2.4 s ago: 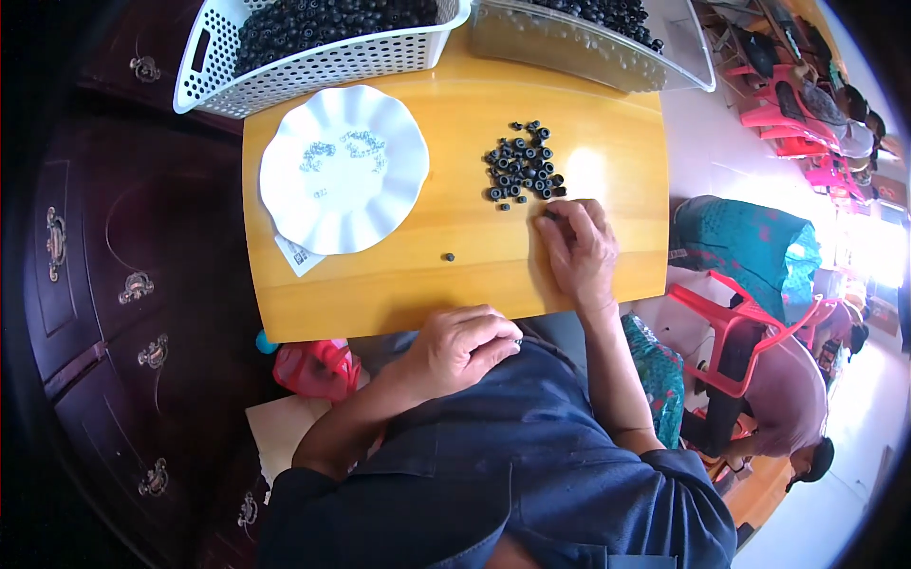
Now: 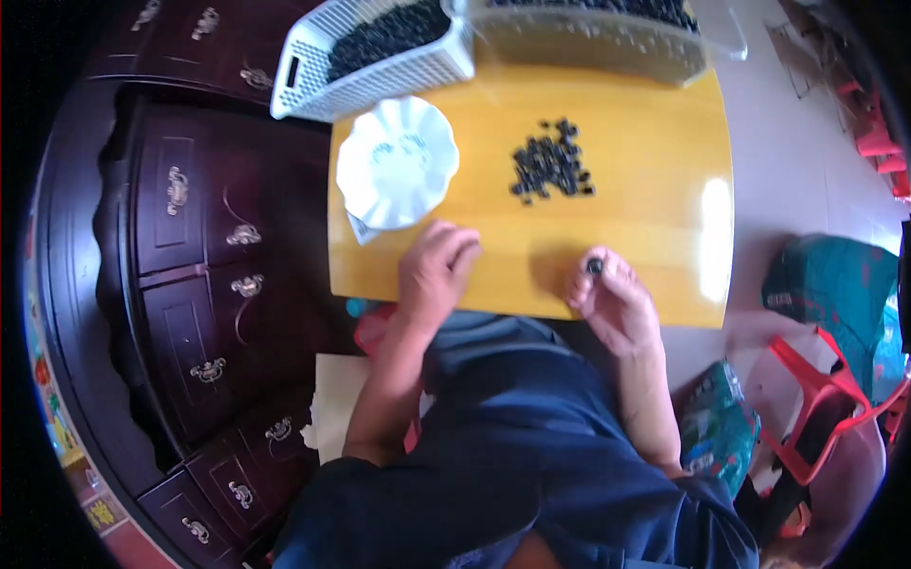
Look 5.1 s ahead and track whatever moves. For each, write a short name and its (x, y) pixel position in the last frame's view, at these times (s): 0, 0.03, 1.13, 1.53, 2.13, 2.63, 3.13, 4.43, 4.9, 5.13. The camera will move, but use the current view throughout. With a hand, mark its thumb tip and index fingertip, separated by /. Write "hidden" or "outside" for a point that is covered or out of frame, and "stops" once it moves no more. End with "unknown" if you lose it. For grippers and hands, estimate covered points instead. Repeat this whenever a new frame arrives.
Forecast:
black plastic cord-lock barrel: (594, 265) (594, 271) (571, 282) (572, 280) (567, 287) (572, 284) (569, 302) (573, 298) (575, 295) (546, 252)
left hand: (475, 249)/(473, 237) (477, 250)/(474, 241) (556, 284)/(554, 274) (563, 287)/(562, 279) (567, 300)/(562, 287) (566, 294)/(565, 286) (570, 314)/(569, 294) (576, 317)/(583, 288) (576, 306)/(578, 288) (549, 271)/(550, 247)
right hand: (613, 265)/(592, 267) (613, 268)/(593, 267) (587, 273)/(570, 275) (585, 273)/(568, 279) (577, 281)/(566, 287) (580, 278)/(567, 286) (580, 291)/(569, 299) (586, 294)/(570, 295) (591, 290)/(569, 293) (588, 279)/(572, 284)

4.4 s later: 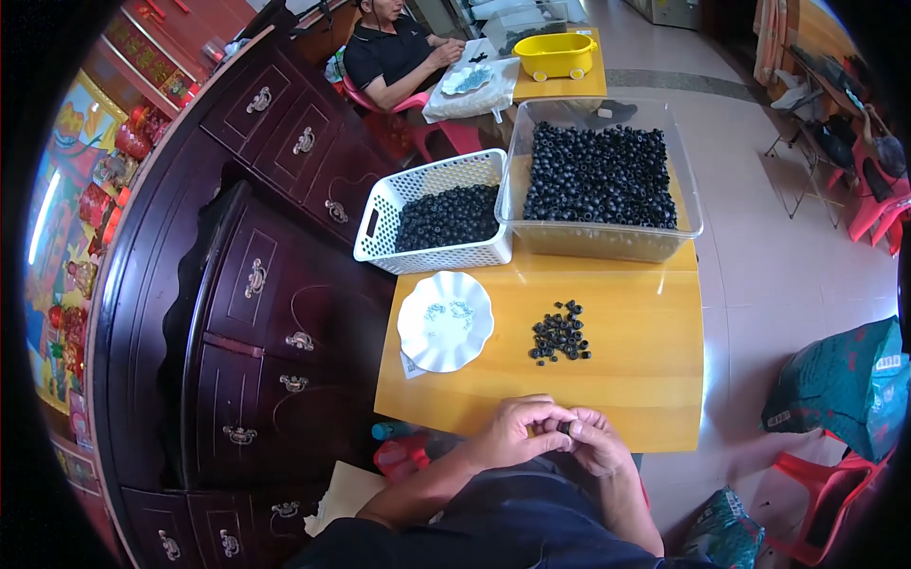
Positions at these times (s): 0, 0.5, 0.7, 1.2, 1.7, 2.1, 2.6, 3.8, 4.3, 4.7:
black plastic cord-lock barrel: (564, 427) (565, 425) (544, 392) (458, 290) (456, 293) hidden hidden hidden hidden hidden
black plastic cord-lock barrel: hidden hidden hidden hidden hidden hidden hidden (543, 349) (559, 379) (572, 405)
left hand: (566, 440)/(571, 420) (566, 433)/(568, 419) (545, 406)/(547, 389) (465, 299)/(463, 287) (469, 300)/(465, 284) (446, 231)/(446, 217) (520, 321)/(524, 311) (545, 356)/(546, 348) (566, 415)/(579, 399) (440, 343)/(437, 330)
right hand: (574, 423)/(562, 425) (577, 421)/(561, 424) (577, 413)/(564, 418) (576, 407)/(567, 412) (577, 406)/(570, 411) (574, 409)/(567, 413) (569, 403)/(562, 406) (569, 404)/(561, 407) (576, 404)/(560, 404) (581, 401)/(565, 399)

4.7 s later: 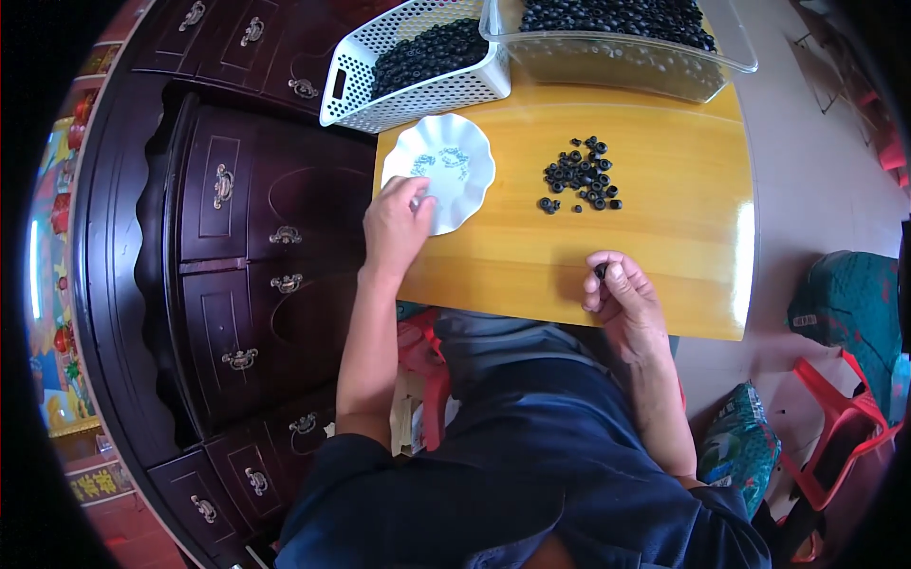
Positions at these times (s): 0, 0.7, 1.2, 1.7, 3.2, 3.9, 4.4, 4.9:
small black plastic plunger: (576, 208) (576, 208) (576, 208) (576, 208) (571, 231) (607, 273) (603, 275) (600, 276)
tiny metal spring: hidden hidden (568, 261) (587, 277) hidden hidden hidden hidden
left hand: (432, 201)/(428, 186) (431, 197)/(430, 196) (555, 259)/(557, 250) (583, 283)/(581, 274) (564, 232)/(564, 230) (586, 275)/(590, 266) stops

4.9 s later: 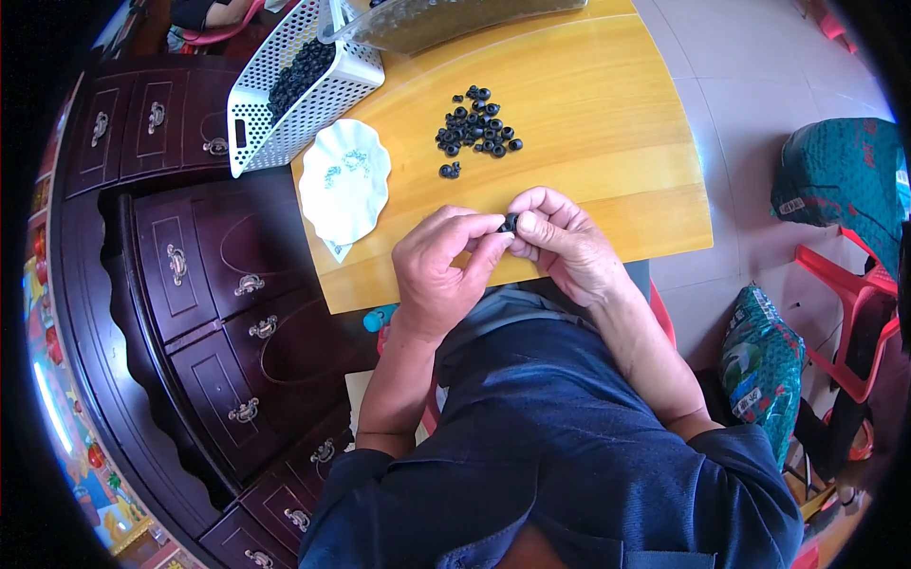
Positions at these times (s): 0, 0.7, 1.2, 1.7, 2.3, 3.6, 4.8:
black plastic cord-lock barrel: (511, 222) (502, 246) (504, 250) (501, 253) (298, 120) hidden hidden
black plastic cord-lock barrel: (446, 171) (446, 171) (446, 171) (446, 171) (446, 171) (508, 221) (501, 233)
left hand: (504, 233)/(498, 220) (501, 266)/(505, 232) (515, 265)/(508, 244) (508, 260)/(502, 247) (310, 134)/(304, 113) (506, 223)/(507, 209) (490, 238)/(504, 214)
right hand: (526, 217)/(515, 208) (514, 236)/(518, 226) (515, 243)/(527, 230) (511, 244)/(525, 234) (511, 235)/(515, 236) (520, 219)/(511, 213) (505, 233)/(500, 221)

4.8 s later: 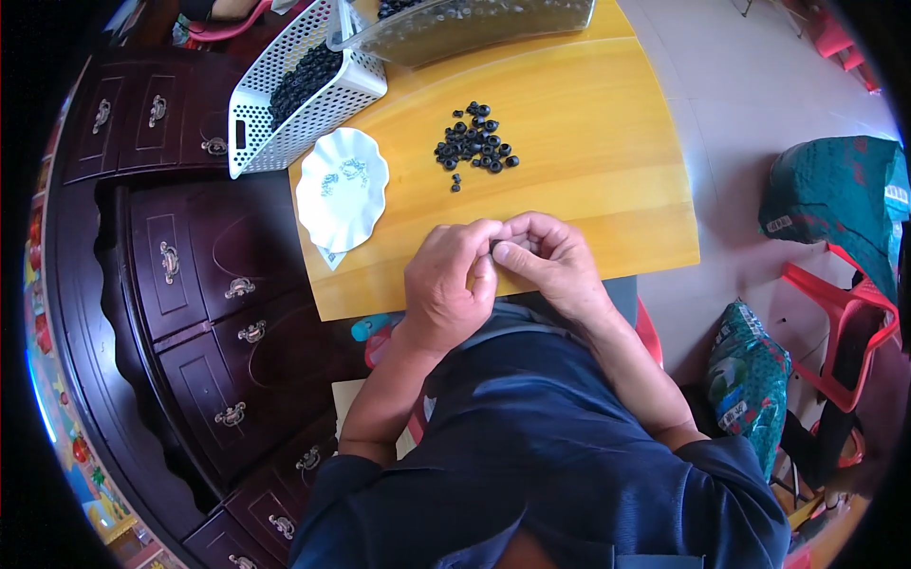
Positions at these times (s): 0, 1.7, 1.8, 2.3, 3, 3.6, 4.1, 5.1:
black plastic cord-lock barrel: (495, 246) (532, 214) (532, 214) (533, 215) (520, 219) (506, 238) (519, 234) (508, 239)
small black plastic plunger: hidden (463, 216) (463, 216) (463, 216) (463, 216) (463, 216) (463, 216) (486, 234)
tiny metal spring: hidden hidden hidden hidden (412, 207) (503, 240) hidden hidden
left hand: (485, 251)/(500, 228) (357, 202)/(352, 195) (359, 199)/(354, 193) (366, 183)/(362, 182) (407, 209)/(404, 205) (497, 247)/(493, 238) (462, 231)/(456, 206) (478, 238)/(473, 229)
right hand: (499, 247)/(495, 235) (541, 213)/(531, 203) (541, 213)/(531, 203) (543, 211)/(532, 204) (532, 219)/(523, 204) (512, 238)/(503, 227) (532, 231)/(516, 221) (519, 236)/(507, 223)

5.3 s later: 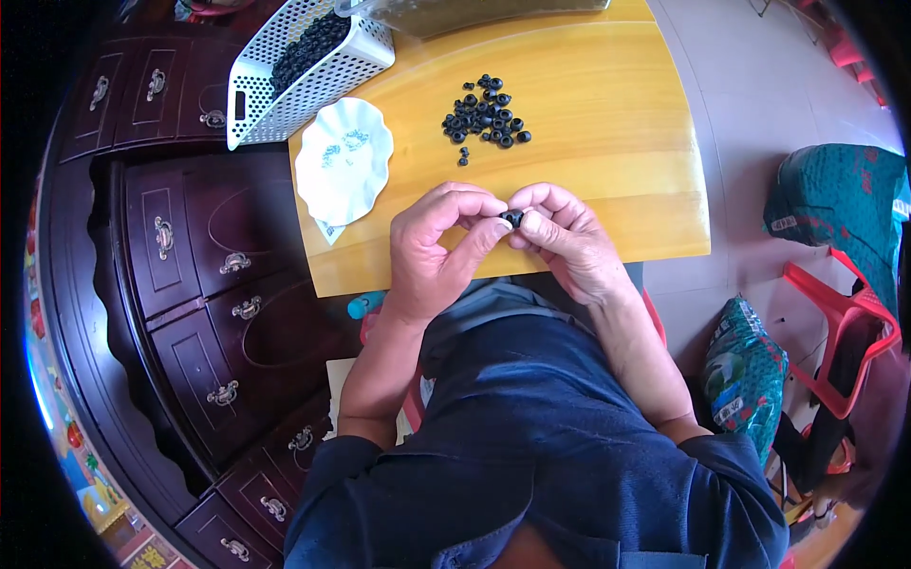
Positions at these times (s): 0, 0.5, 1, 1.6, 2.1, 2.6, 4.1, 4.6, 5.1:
black plastic cord-lock barrel: (515, 218) (516, 219) (512, 224) (507, 252) (513, 234) (370, 118) hidden hidden hidden
black plastic cord-lock barrel: hidden hidden hidden hidden hidden hidden (454, 132) (483, 236) hidden
left hand: (504, 223)/(496, 208) (501, 221)/(490, 210) (498, 229)/(491, 217) (514, 268)/(515, 238) (521, 243)/(518, 225) (377, 130)/(380, 110) (456, 140)/(442, 139) (484, 246)/(467, 243) (493, 297)/(492, 291)
right hand: (527, 214)/(516, 202) (528, 215)/(517, 203) (522, 222)/(514, 211) (520, 246)/(520, 226) (525, 227)/(524, 216) (539, 203)/(538, 201) (531, 198)/(525, 197) (508, 232)/(479, 233) (502, 303)/(491, 288)

